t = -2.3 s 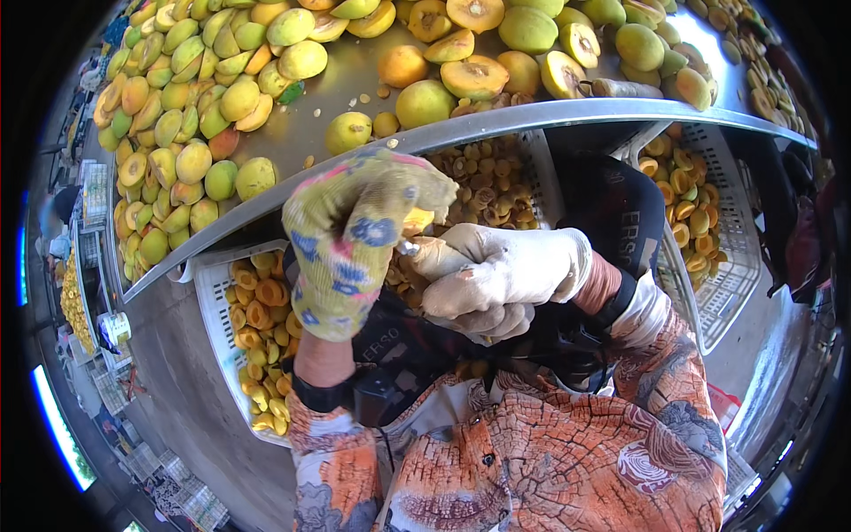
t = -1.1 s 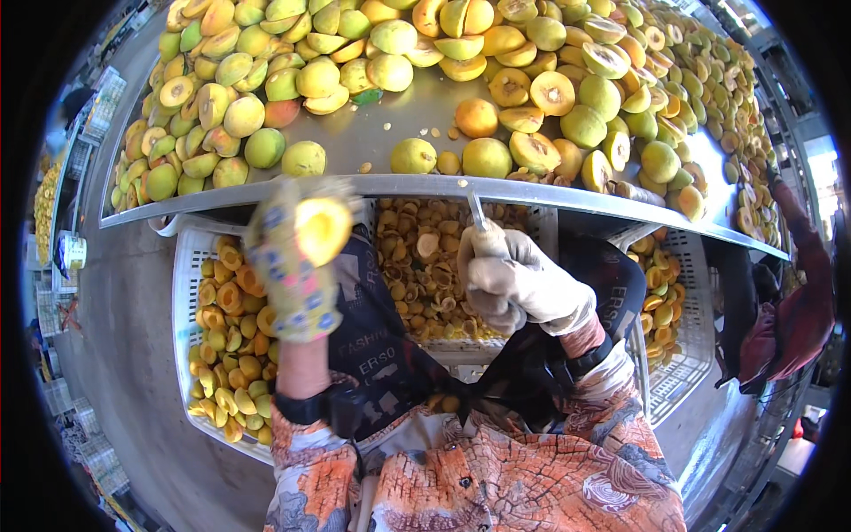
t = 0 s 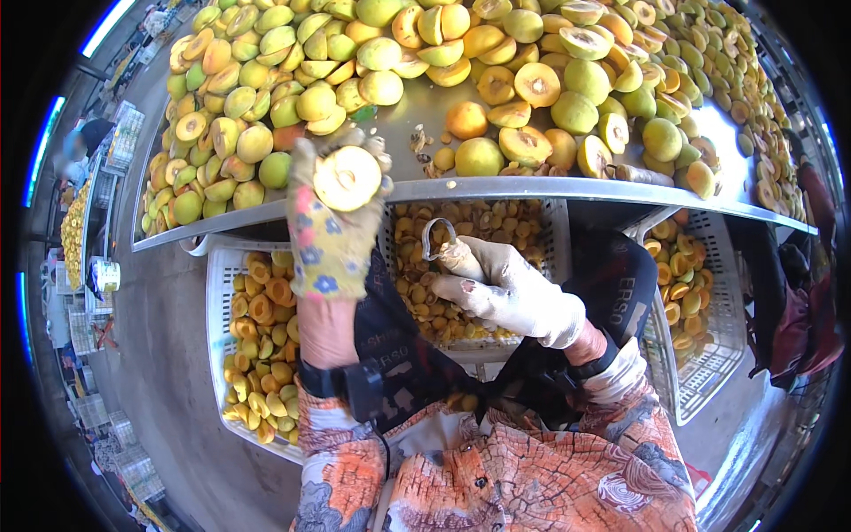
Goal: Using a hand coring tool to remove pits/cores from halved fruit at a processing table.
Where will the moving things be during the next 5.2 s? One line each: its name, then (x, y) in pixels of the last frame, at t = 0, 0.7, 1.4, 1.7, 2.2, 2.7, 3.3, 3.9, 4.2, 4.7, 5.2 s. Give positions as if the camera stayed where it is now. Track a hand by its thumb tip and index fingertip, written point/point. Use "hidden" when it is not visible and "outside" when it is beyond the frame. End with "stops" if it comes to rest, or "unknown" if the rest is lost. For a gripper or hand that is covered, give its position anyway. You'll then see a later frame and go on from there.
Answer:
coring tool with metal loop: (455, 255) (458, 260) (460, 280) (465, 275) (450, 265) (459, 195) (462, 218) (483, 220) (485, 203) (479, 214) (481, 228)
yellow-green peach half: (347, 178) (438, 235) (438, 250) (439, 253) (453, 238) (276, 234) hidden hidden hidden hidden hidden
orange peach half: (467, 120) (467, 120) (467, 120) (467, 120) (467, 120) (467, 120) (467, 120) (388, 124) (445, 161) (458, 184) (469, 193)
left hand: (296, 145)/(354, 133) (392, 180)/(440, 193) (394, 228)/(436, 217) (392, 216)/(408, 205) (437, 218)/(447, 199) (270, 216)/(256, 203) (409, 145)/(418, 121) (322, 81)/(409, 93) (439, 154)/(437, 135) (425, 144)/(457, 158) (457, 176)/(467, 148)
right hand: (444, 288)/(446, 285) (449, 292)/(446, 264) (453, 317)/(454, 324) (460, 307)/(474, 327) (439, 290)/(470, 310) (470, 231)/(480, 169) (463, 249)/(464, 190) (469, 255)/(474, 233) (467, 236)/(476, 208) (466, 242)/(476, 214) (470, 258)/(468, 241)

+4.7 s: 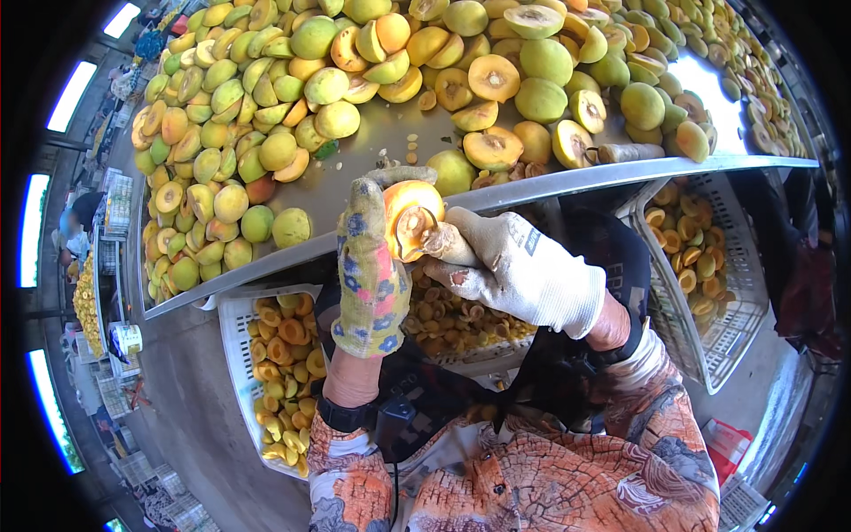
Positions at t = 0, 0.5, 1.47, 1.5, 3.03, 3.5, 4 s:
coring tool with metal loop: (445, 242) (451, 254) (445, 284) (441, 291) (433, 293) (442, 305) (448, 312)
orange peach half: (412, 218) (418, 233) (411, 264) (407, 270) (428, 257) (276, 291) hidden
left hand: (368, 185)/(411, 184) (396, 225)/(417, 173) (321, 252)/(415, 200) (337, 274)/(417, 213) (384, 217)/(420, 219) (254, 263)/(248, 242) (440, 185)/(429, 149)
right hand: (436, 276)/(443, 242) (445, 291)/(442, 270) (441, 321)/(450, 337) (440, 322)/(448, 339) (439, 319)/(466, 343) (499, 325)/(491, 304) (468, 327)/(469, 302)

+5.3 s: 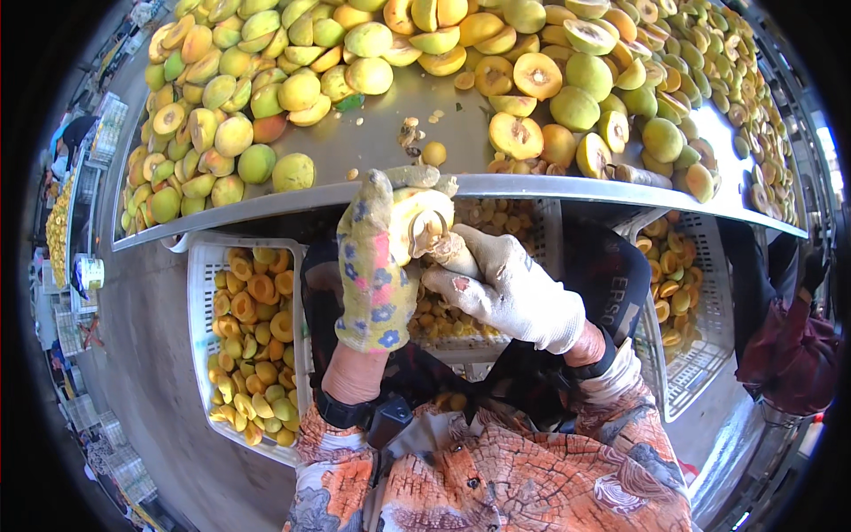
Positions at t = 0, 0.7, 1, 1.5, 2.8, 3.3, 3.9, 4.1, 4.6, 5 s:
coring tool with metal loop: (448, 250) (450, 250) (446, 246) (449, 225) (443, 248) (431, 252) (429, 260) (438, 270) (434, 266) (444, 263)
large yellow-green peach half: (422, 221) (430, 218) (432, 221) (440, 197) (439, 217) (439, 226) (425, 231) (410, 227) (433, 231) (444, 223)
left hand: (361, 179)/(420, 180) (392, 189)/(415, 177) (372, 191)/(420, 178) (406, 159)/(438, 169) (411, 159)/(444, 180) (414, 183)/(423, 179) (403, 195)/(389, 173) (368, 190)/(372, 189) (401, 196)/(408, 190) (404, 185)/(417, 181)
right hand: (432, 283)/(439, 260) (439, 277)/(427, 256) (428, 275)/(413, 264) (440, 265)/(425, 243) (428, 280)/(430, 285) (419, 287)/(424, 289) (419, 292)/(423, 304) (425, 303)/(432, 323) (422, 307)/(428, 317) (438, 302)/(431, 326)

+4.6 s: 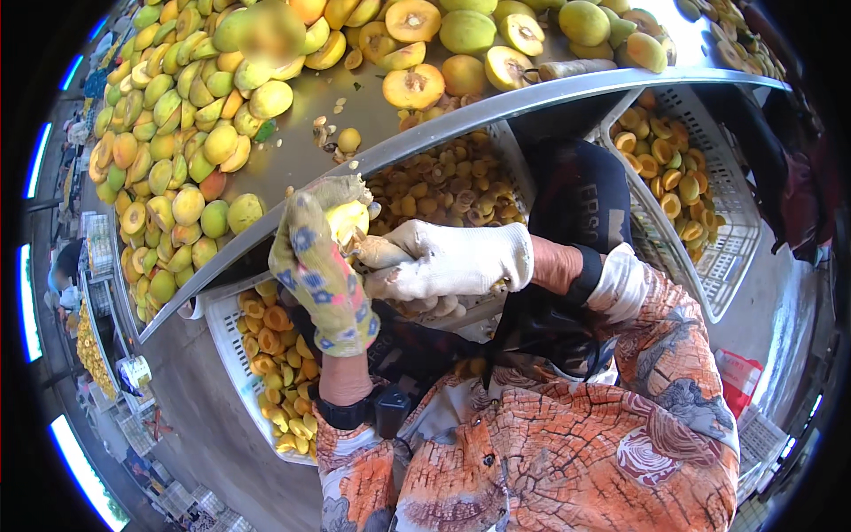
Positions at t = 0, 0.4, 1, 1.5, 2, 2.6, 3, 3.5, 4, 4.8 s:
coring tool with metal loop: (375, 251) (374, 247) (372, 253) (390, 223) (372, 256) (382, 248) (376, 270) (451, 255) (442, 254) (405, 278)
large yellow-green peach half: (346, 223) (343, 214) (345, 222) (352, 201) (347, 223) (371, 218) (374, 236) (279, 262) (240, 342) hidden
left hand: (304, 206)/(323, 192) (293, 198)/(321, 183) (297, 200)/(314, 184) (311, 191)/(324, 180) (293, 196)/(333, 180) (310, 198)/(350, 182) (315, 206)/(355, 193) (218, 237)/(264, 218) (237, 331)/(225, 304) (276, 107)/(258, 97)
right hand: (373, 295)/(390, 301) (376, 288)/(387, 311) (373, 293)/(383, 308) (394, 255)/(399, 230) (359, 290)/(374, 300) (383, 275)/(411, 291) (387, 296)/(421, 309) (461, 276)/(456, 256) (449, 278)/(452, 256) (428, 294)/(429, 266)

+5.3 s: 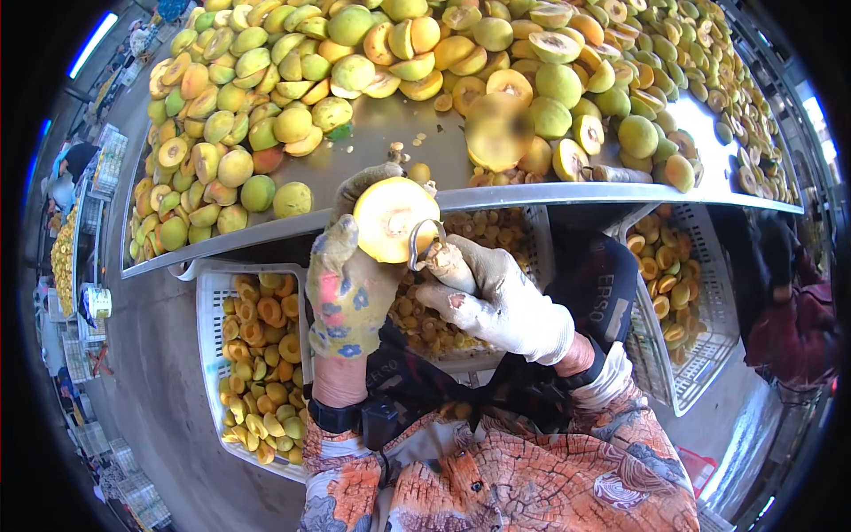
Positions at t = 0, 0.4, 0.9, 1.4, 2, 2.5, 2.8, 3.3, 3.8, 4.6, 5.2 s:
coring tool with metal loop: (447, 262) (448, 258) (444, 265) (438, 271) (430, 282) (431, 296) (430, 291) (426, 294) (429, 298) (441, 294) (433, 302)
pale yellow peach half: (396, 219) (403, 233) (415, 244) (411, 256) (392, 255) (420, 266) (402, 271) (415, 258) (417, 262) (429, 264) (431, 240)
left hand: (334, 215)/(384, 168) (346, 209)/(405, 183) (367, 217)/(415, 200) (397, 238)/(406, 222) (407, 268)/(395, 212) (435, 252)/(439, 231) (362, 222)/(410, 227) (392, 224)/(408, 222) (404, 225)/(429, 224) (409, 243)/(421, 204) (420, 224)/(410, 196)
right hand: (431, 304)/(424, 265) (437, 293)/(446, 263) (431, 300)/(429, 267) (441, 299)/(442, 272) (421, 313)/(415, 299) (425, 326)/(424, 334) (425, 324)/(428, 332) (415, 319)/(429, 344) (417, 331)/(449, 346) (431, 318)/(459, 338) (439, 334)/(447, 339)

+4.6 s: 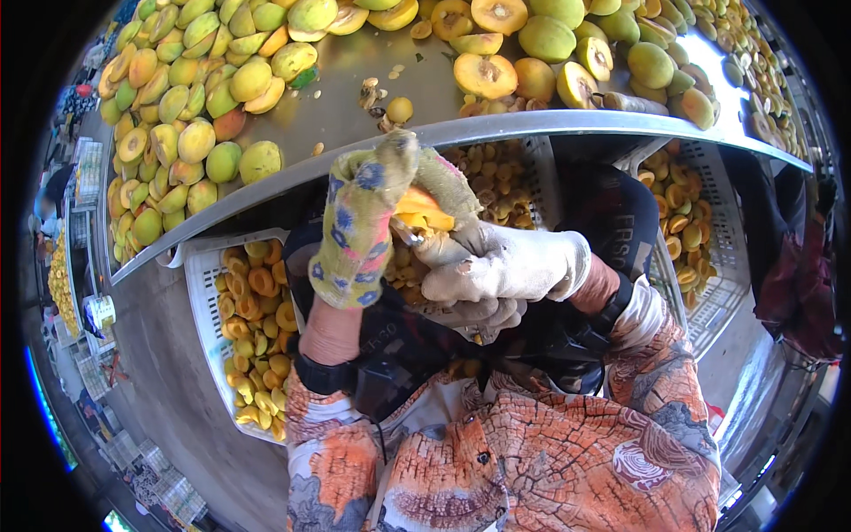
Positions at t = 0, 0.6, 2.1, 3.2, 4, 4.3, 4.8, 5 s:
coring tool with metal loop: (437, 249) (428, 258) (420, 216) (430, 234) (425, 259) (446, 254) (432, 144) (439, 141)
pale yellow peach half: (422, 210) (421, 183) hidden hidden hidden hidden hidden hidden
golden yellow peach half: (251, 80) (251, 80) (309, 167) (392, 211) (406, 231) (429, 222) (242, 275) hidden
left hand: (395, 189)/(405, 142) (407, 165)/(392, 135) (237, 143)/(309, 114) (397, 180)/(392, 172) (356, 200)/(381, 173) (392, 202)/(364, 170) (206, 252)/(237, 244) (229, 276)/(217, 271)
right hand: (427, 280)/(464, 300) (439, 298)/(449, 299) (411, 266)/(416, 230) (424, 276)/(414, 253) (421, 299)/(429, 299) (439, 288)/(482, 304) (426, 186)/(429, 145) (450, 165)/(457, 103)

